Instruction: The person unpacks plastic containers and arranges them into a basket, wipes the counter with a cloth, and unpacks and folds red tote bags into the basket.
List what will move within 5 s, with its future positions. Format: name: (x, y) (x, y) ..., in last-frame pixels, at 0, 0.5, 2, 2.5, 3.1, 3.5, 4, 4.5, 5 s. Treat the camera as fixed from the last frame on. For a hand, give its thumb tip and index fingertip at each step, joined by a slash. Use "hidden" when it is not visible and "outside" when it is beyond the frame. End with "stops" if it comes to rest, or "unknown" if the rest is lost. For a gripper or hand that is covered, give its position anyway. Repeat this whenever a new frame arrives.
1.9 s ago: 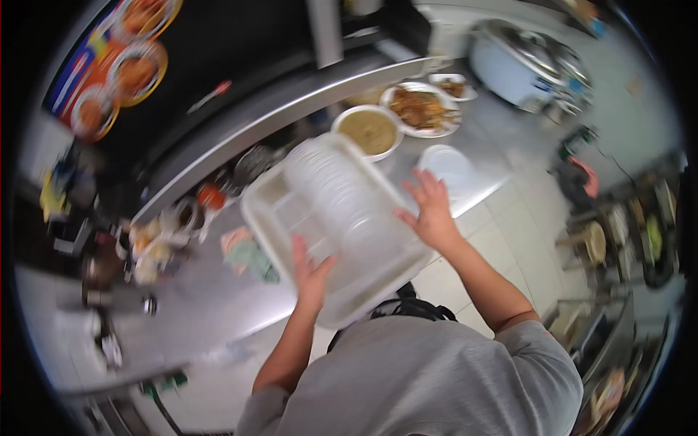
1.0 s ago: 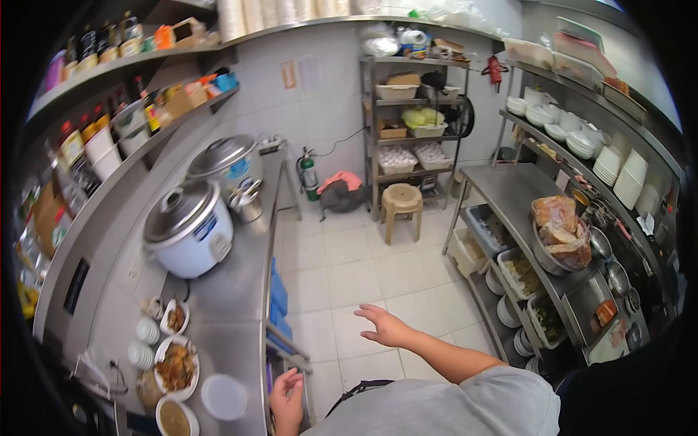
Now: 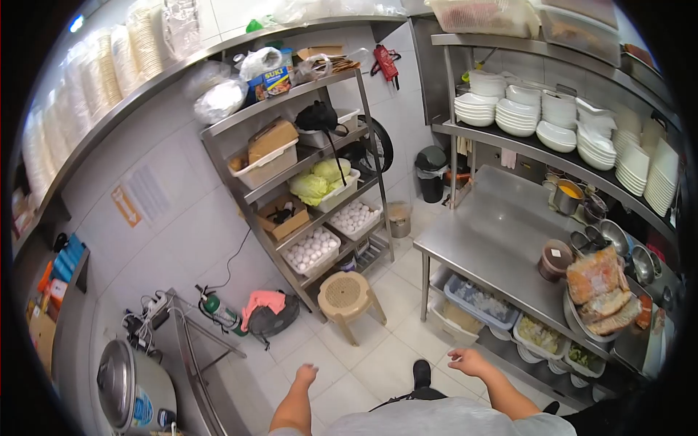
clear plastic sleeve of lids: hidden hidden (331, 0) outside (356, 12) (347, 63) (246, 190) (246, 290) (285, 346)
left hand: (317, 367)/(312, 365) (307, 310)/(304, 308) (235, 97)/(229, 93) (237, 97)/(231, 92) (241, 107)/(239, 101) (275, 149)/(270, 141) (197, 215)/(200, 210) (251, 267)/(244, 258) (287, 344)/(277, 352)
right hand: (447, 364)/(448, 355) (352, 189)/(346, 185) outside outside (383, 23)/(384, 20) (402, 79)/(395, 72) (291, 160)/(282, 165) (256, 253)/(235, 250) (265, 349)/(266, 350)

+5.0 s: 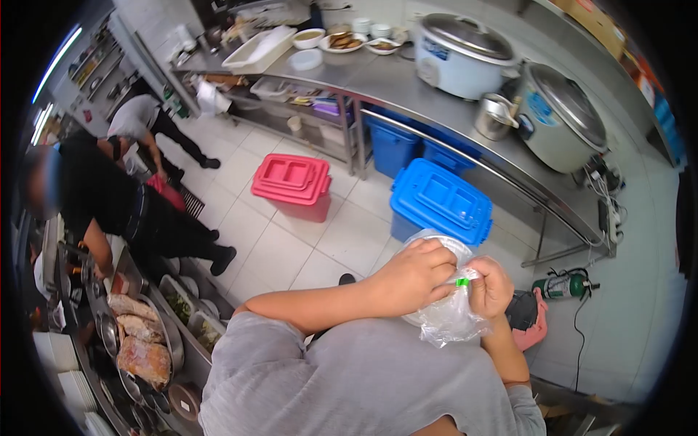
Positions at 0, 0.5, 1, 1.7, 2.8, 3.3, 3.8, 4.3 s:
clear plastic sleeve of lids: (445, 289) (313, 178) (258, 175) (184, 211) (197, 225) (149, 138) (177, 74) (216, 52)
left hand: (446, 294)/(453, 276) (276, 214)/(248, 207) (223, 233)/(198, 232) (173, 219)/(177, 214) (185, 211)/(188, 208) (133, 127)/(134, 124) (158, 53)/(160, 51) (215, 57)/(219, 52)
right hand: (468, 268)/(466, 267) (331, 212)/(346, 193) (308, 192)/(314, 171) (187, 175)/(177, 169) (261, 218)/(264, 217) (167, 153)/(174, 157) (182, 116)/(183, 119) (204, 87)/(206, 88)

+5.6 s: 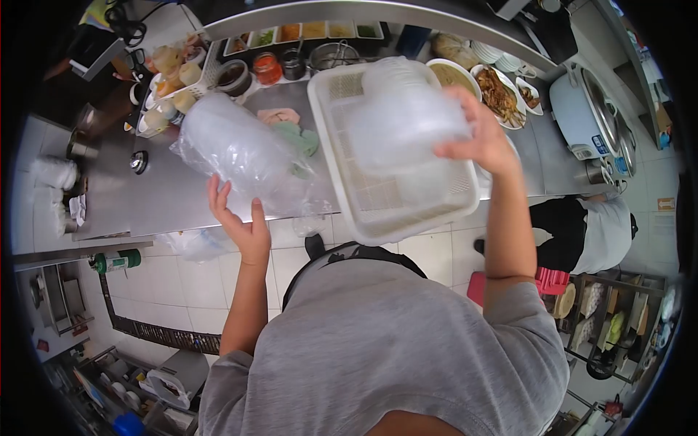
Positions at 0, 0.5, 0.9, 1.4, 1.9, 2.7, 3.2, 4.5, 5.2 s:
white plastic basket: (393, 158) (393, 158) (391, 146) (396, 141) stops
clear plastic sleeve of lids: (242, 153) (257, 153) (257, 153) (240, 147) (230, 147) (250, 145) stops
long row of clear plastic lids: (398, 87) (418, 111) (421, 123) (413, 122) (413, 122) (434, 143) (421, 142) (438, 143) (421, 129)
stack of clear plastic lids: (406, 131) (427, 166) (436, 175) (436, 175) (436, 175) hidden hidden hidden hidden
stack of clear plastic lids: hidden hidden hidden hidden hidden (462, 61) (398, 79) (412, 87) (394, 76)
left hand: (253, 200)/(230, 183) (420, 177)/(400, 137) (417, 118)/(387, 117) (262, 174)/(227, 151) (231, 166)/(229, 146) (437, 100)/(421, 72) (374, 89)/(357, 81) (416, 93)/(407, 70) (407, 126)/(372, 106)
right hand: (441, 157)/(432, 99) (464, 184)/(454, 152) (481, 180)/(485, 143) (334, 198)/(302, 182) (283, 187)/(260, 178) (480, 80)/(486, 56) (417, 70)/(407, 43) (464, 157)/(466, 141) (485, 172)/(497, 158)

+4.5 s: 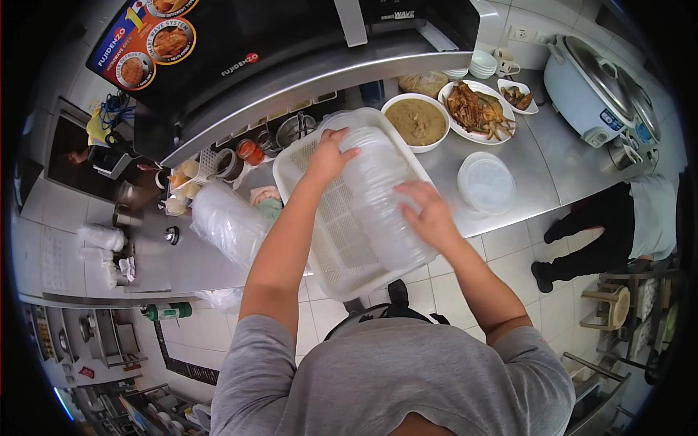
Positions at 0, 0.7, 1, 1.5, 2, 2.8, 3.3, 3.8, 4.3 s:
clear plastic sleeve of lids: (229, 223) (229, 223) (228, 233) (211, 238) (226, 237) (244, 245) (256, 249) (258, 256) (270, 250)
long row of clear plastic lids: (384, 196) (377, 184) stops
stack of clear plastic lids: (362, 142) (340, 137) (340, 137) hidden hidden hidden hidden hidden hidden
stack of clear plastic lids: hidden hidden hidden hidden (235, 226) (307, 179) stops
stack of clear plastic lids: hidden hidden hidden hidden hidden hidden (250, 255) (289, 191) (348, 225)
clear round plastic lid: hidden hidden hidden hidden hidden hidden hidden (250, 190) (237, 183)
left hand: (358, 150)/(346, 128) (341, 191)/(314, 178) (243, 252)/(220, 236) (207, 262)/(200, 249) (219, 252)/(213, 227) (206, 222)/(212, 221) (222, 227)/(228, 229) (202, 241)/(205, 243) (222, 222)/(217, 215)
right hand: (404, 207)/(400, 190) (439, 215)/(452, 194) (296, 273)/(278, 261) (228, 257)/(218, 247) (233, 250)/(225, 204) (235, 249)/(216, 238) (230, 270)/(216, 268) (247, 220)/(267, 194) (303, 232)/(307, 202)

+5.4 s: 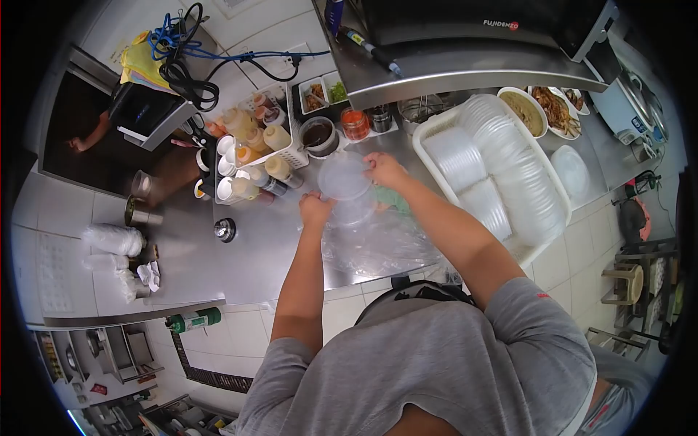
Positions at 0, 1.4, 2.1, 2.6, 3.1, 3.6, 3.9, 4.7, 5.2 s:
white plastic basket: (491, 183) (491, 183) (491, 183) (491, 183) (491, 183) (494, 186) (477, 241) (383, 365) (388, 358)
clear plastic sleeve of lids: (376, 242) (376, 242) (376, 242) (376, 242) (396, 252) (426, 278) (429, 332) (417, 426) hidden
long row of clear plastic lids: (513, 169) (513, 169) (513, 169) (513, 169) (513, 169) (513, 169) (506, 230) (382, 355) (384, 349)
stack of clear plastic lids: (455, 159) (455, 159) (455, 159) (455, 159) (455, 159) (455, 159) (436, 217) (340, 377) (350, 374)
stack of clear plastic lids: (483, 210) (483, 210) (484, 205) (486, 203) (482, 202) (482, 202) (461, 270) (376, 392) (381, 384)
short stack of round translucent lids: (571, 172) (571, 172) (559, 176) (601, 201) (522, 249) (527, 262) (484, 318) (399, 405) (408, 394)
left hand: (336, 200)/(319, 198) (379, 214)/(371, 197) (498, 240)/(508, 209) (511, 229)/(516, 204) (442, 267)/(434, 255) (472, 267)/(473, 269) (455, 341)/(456, 333) (402, 420)/(397, 414) (408, 406)/(403, 401)
right hand: (359, 180)/(364, 160) (571, 179)/(585, 167) (570, 175)/(573, 170) (615, 211)/(611, 184) (523, 251)/(513, 233) (546, 247)/(551, 201) (548, 289)/(537, 269) (430, 358)/(419, 348) (379, 296)/(370, 277)

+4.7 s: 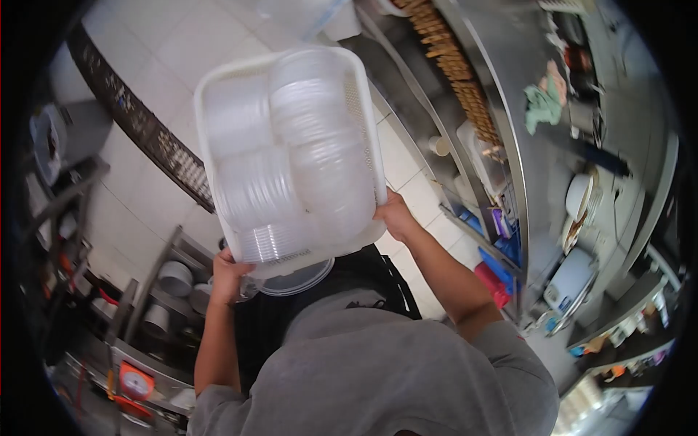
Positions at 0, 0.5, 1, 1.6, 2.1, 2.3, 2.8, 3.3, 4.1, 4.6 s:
white plastic basket: (290, 159) (293, 161) (294, 166) (278, 166) (293, 166) (291, 167) (288, 161) (284, 160) stops
long row of clear plastic lids: (322, 147) (316, 144) (314, 150) (299, 143) (306, 147) (304, 150) (300, 141) (295, 139) stops
stack of clear plastic lids: (237, 114) (240, 127) (248, 128) (237, 128) (260, 137) (251, 140) (248, 138) (243, 139) stops
stack of clear plastic lids: (257, 187) (261, 182) (261, 185) (255, 181) (276, 179) (272, 186) (273, 178) (266, 177) stops
short stack of round translucent lids: (275, 240) (279, 230) (276, 231) (268, 225) (290, 221) (290, 234) (292, 217) (286, 212) (282, 208) (280, 206)
green and pink cloth: (544, 98) (544, 98) (549, 100) (451, 105) (500, 70) (489, 29) (457, 85) (418, 48) (363, 9) (463, 54)
left hand: (253, 267)/(253, 249) (262, 248)/(262, 233) (259, 253)/(259, 237) (252, 244)/(252, 231) (286, 226)/(282, 221) (282, 230)/(281, 230) (288, 225)/(283, 218) (284, 223)/(280, 215) stops
right hand: (375, 216)/(364, 190) (426, 97)/(446, 78) (539, 73)/(558, 68) (445, 91)/(452, 88) (487, 54)/(492, 58) (473, 16)/(474, 19) (437, 65)/(435, 58) (401, 39)/(409, 30) (355, 3)/outside (447, 39)/(457, 39)

